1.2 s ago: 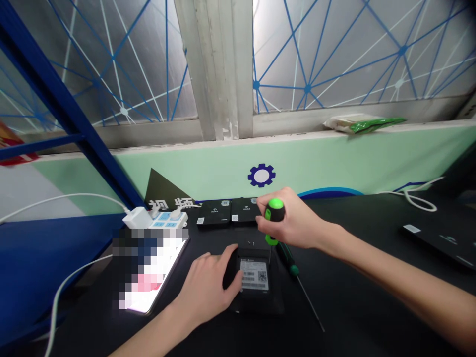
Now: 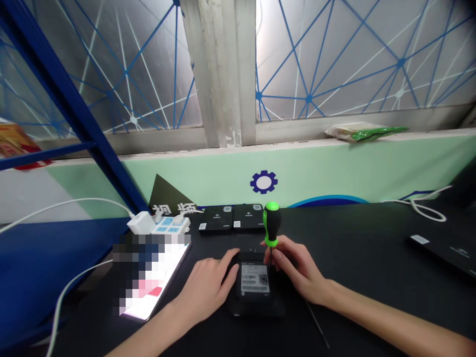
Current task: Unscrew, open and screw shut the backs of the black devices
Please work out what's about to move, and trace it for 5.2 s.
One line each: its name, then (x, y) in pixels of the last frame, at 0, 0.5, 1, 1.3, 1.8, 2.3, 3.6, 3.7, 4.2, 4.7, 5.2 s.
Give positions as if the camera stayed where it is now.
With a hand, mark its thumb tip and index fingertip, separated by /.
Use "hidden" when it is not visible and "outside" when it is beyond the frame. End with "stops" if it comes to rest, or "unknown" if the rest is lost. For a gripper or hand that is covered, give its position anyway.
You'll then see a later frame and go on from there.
right hand: (276, 254)/(264, 253) (274, 255)/(263, 234) (266, 247)/(270, 241) (274, 244)/(261, 237) (271, 244)/(268, 238) (266, 248)/(275, 241) (268, 252)/(277, 249) (268, 253)/(274, 246) (273, 250)/(271, 244) (276, 250)/(267, 248) (267, 255)/(272, 251)

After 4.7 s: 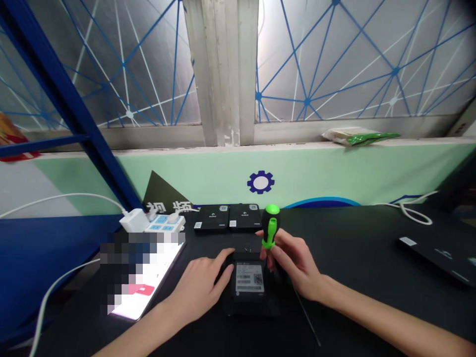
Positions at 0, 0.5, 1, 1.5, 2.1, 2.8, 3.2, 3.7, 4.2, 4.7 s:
right hand: (273, 249)/(264, 248) (263, 255)/(268, 250) (268, 254)/(266, 260) (261, 258)/(267, 259) (264, 259)/(267, 265) (269, 259)/(259, 266) (261, 261)/(270, 264) (268, 257)/(260, 261) (262, 260)/(269, 263) (262, 262)/(261, 261)

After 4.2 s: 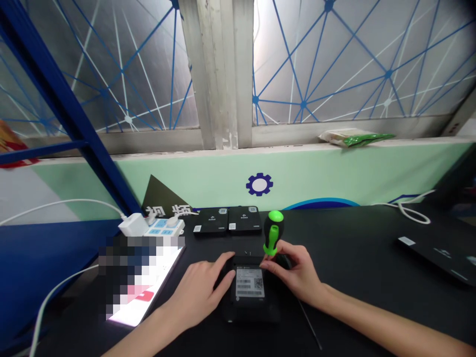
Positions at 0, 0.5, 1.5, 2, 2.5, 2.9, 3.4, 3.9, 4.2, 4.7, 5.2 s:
bright green and black screwdriver: (271, 243) (272, 241) (272, 241) (267, 236) (266, 243) (263, 239) (275, 241) (290, 253) (291, 273) (295, 275) (327, 255)
left hand: (232, 271)/(233, 254) (232, 271)/(233, 254) (233, 272)/(233, 254) (233, 272)/(233, 254) (232, 273)/(233, 255) (239, 285)/(235, 258) (239, 287)/(235, 258) (239, 288)/(234, 260) (238, 286)/(231, 260) (238, 286)/(229, 260) (232, 269)/(233, 268)
right hand: (262, 263)/(269, 266) (262, 265)/(261, 264) (261, 264)/(268, 268) (267, 259)/(262, 265) (262, 264)/(269, 265) (269, 260)/(261, 263) (273, 258)/(267, 267) (277, 249)/(268, 257) (269, 256)/(266, 266) (267, 260)/(269, 277) (293, 232)/(285, 263)

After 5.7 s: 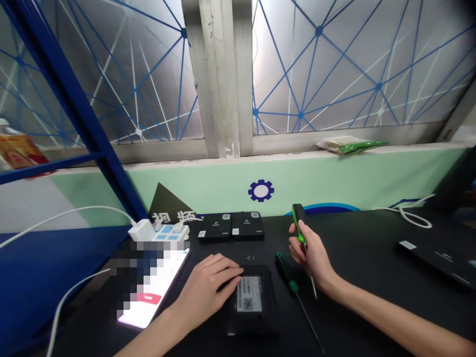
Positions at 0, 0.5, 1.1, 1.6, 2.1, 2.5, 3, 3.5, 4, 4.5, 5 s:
bright green and black screwdriver: (302, 241) (295, 251) (291, 258) (285, 259) stops
dark green thin screwdriver: (294, 287) (294, 287) (294, 287) (288, 281) (292, 264) (291, 243) (270, 222) (267, 222) (270, 228) (267, 228) (266, 229)
black device back cover with white label: (249, 296) (250, 288) stops
left hand: (238, 277)/(248, 275) (250, 313)/(248, 263) (249, 316)/(247, 265) (249, 314)/(248, 265) (249, 309)/(248, 265) (250, 311)/(247, 265) (248, 309)/(248, 267) (249, 307)/(248, 264) (249, 305)/(249, 264) (252, 313)/(250, 262) (253, 319)/(250, 261)
right hand: (299, 220)/(291, 233) (289, 245)/(285, 229) (289, 252)/(286, 237) (280, 269)/(299, 275) (281, 253)/(302, 266) (296, 234)/(296, 222) (262, 210)/(267, 207) (264, 193)/(266, 205) (264, 198)/(284, 211) (259, 199)/(278, 212) (256, 197)/(274, 210)

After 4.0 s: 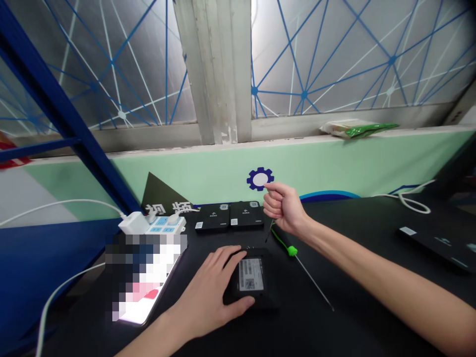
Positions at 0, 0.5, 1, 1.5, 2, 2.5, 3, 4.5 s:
dark green thin screwdriver: (272, 219) (269, 219) (267, 220) (261, 217) (263, 219) (266, 220) (265, 224) (262, 223)
black device back cover with white label: (251, 276) (251, 276) (251, 276) (251, 276) (251, 276) (253, 279) (254, 288) (253, 282)
left hand: (250, 298)/(249, 257) (254, 306)/(250, 254) (255, 313)/(250, 253) (256, 314)/(250, 253) (256, 317)/(251, 254) (256, 328)/(252, 255) (251, 336)/(255, 264) (251, 330)/(252, 261)
right hand: (265, 187)/(287, 200) (259, 188)/(280, 202) (256, 186)/(276, 199) (254, 184)/(258, 197) (262, 180)/(262, 198) (269, 183)/(267, 198) (264, 196)/(264, 204) (257, 190)/(259, 205)

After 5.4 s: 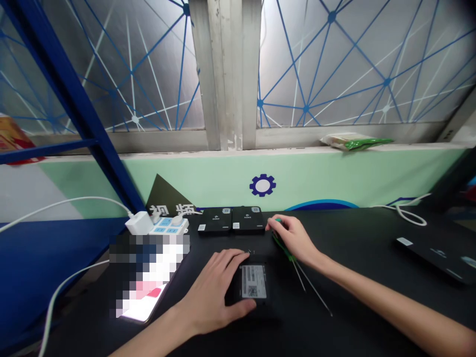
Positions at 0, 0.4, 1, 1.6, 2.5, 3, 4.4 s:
dark green thin screwdriver: (278, 248) (284, 258) (287, 323) stops
black device back cover with white label: (254, 284) (254, 284) (254, 284) (253, 283) (256, 275) (258, 273) (237, 230)
left hand: (253, 306)/(251, 258) (227, 259)/(239, 255) (225, 264)/(237, 261) (227, 262)/(235, 256) (228, 261)/(234, 254) (229, 260)/(235, 254) (231, 267)/(222, 284)

